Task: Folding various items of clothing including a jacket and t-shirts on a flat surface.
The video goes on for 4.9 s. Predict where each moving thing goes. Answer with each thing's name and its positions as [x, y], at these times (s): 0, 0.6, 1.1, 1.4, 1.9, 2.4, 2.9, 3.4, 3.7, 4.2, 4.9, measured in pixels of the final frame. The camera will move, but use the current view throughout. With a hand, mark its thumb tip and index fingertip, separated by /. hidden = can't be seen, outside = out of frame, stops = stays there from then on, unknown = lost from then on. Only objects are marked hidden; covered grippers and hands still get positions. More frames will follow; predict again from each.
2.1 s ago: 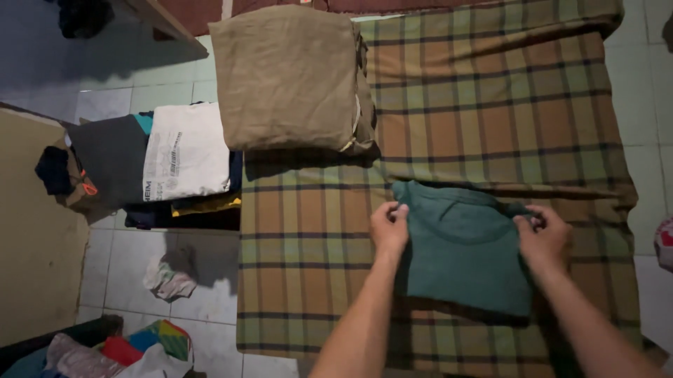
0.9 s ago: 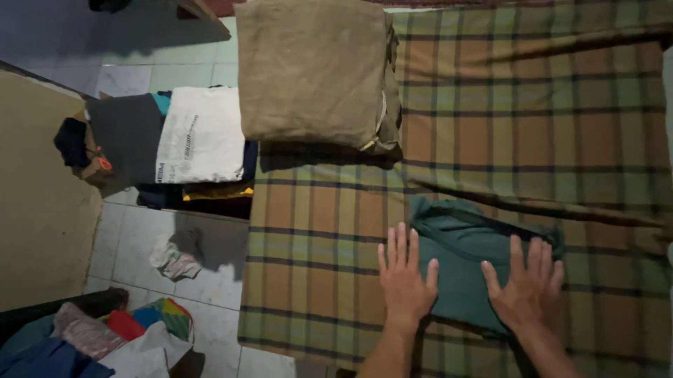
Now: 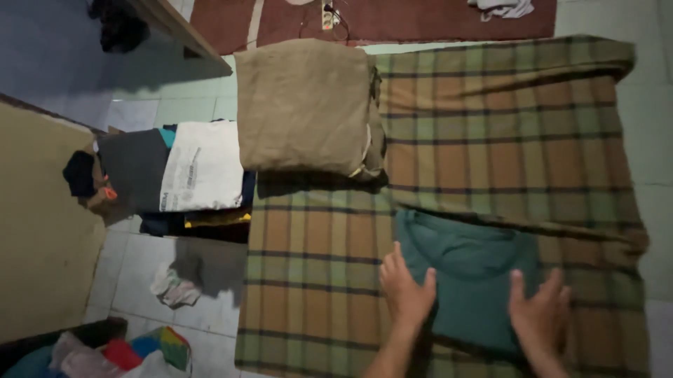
dark green t-shirt: [468, 281] [459, 284] [463, 284] [459, 263] [385, 165] [319, 148] [302, 146] stops
left hand: [431, 269]/[395, 241] [428, 313]/[410, 304] [420, 297]/[425, 297] [408, 277]/[409, 258] [337, 181]/[341, 155] [279, 169]/[281, 150] [289, 189]/[283, 160] [275, 206]/[264, 181] [271, 217]/[259, 193] [256, 242]/[236, 217] [190, 316]/[168, 301]
right hand: [512, 272]/[553, 268] [482, 304]/[505, 307] [510, 299]/[490, 302] [499, 272]/[483, 264] [430, 174]/[423, 157] [366, 167]/[382, 149] [330, 202]/[329, 171] [351, 207]/[361, 183] [353, 217]/[364, 195] [329, 226]/[335, 200] [239, 259]/[236, 228]

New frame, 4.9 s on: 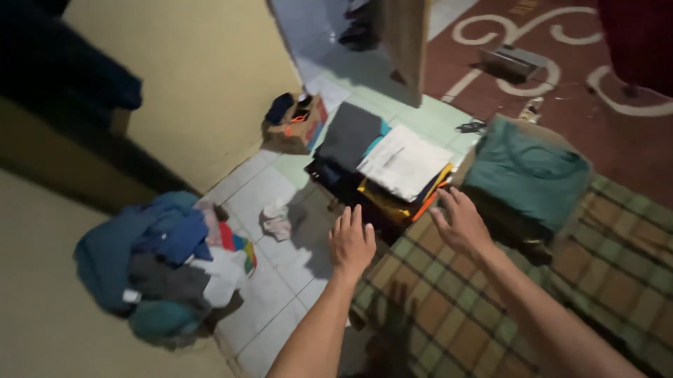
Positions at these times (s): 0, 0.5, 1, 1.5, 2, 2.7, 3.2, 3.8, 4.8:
small white printed garment: [277, 222] [277, 222] [277, 222] [277, 222] [277, 222] [277, 222] [277, 222] [258, 208] [286, 154]
left hand: [370, 225]/[357, 205] [323, 237]/[309, 219] [274, 231]/[267, 226] [251, 225]/[248, 220] [244, 220]/[240, 214] [257, 216]/[253, 211] [264, 230]/[259, 220] [268, 226]/[257, 213] [284, 149]/[288, 127]
right hand: [433, 211]/[441, 189] [373, 209]/[377, 188] [312, 211]/[308, 190] [283, 216]/[282, 204] [279, 215]/[276, 205] [290, 215]/[289, 205] [285, 233]/[286, 211] [271, 220]/[275, 222] [297, 134]/[302, 135]

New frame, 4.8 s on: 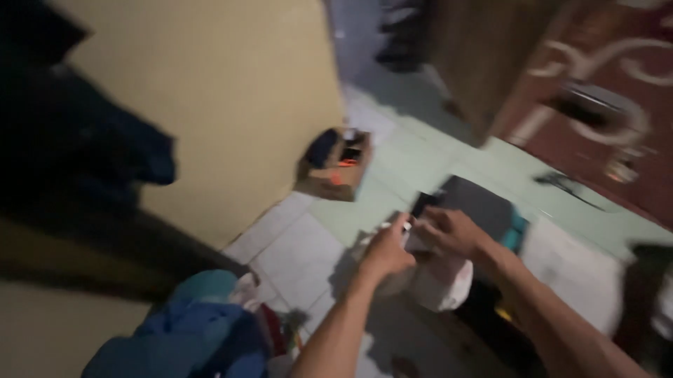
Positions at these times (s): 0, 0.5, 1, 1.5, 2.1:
small white printed garment: [426, 268] [562, 329] outside outside outside
left hand: [415, 255]/[408, 216] [559, 301]/[572, 261] outside outside outside
right hand: [424, 226]/[422, 221] [579, 265]/[582, 264] outside outside outside

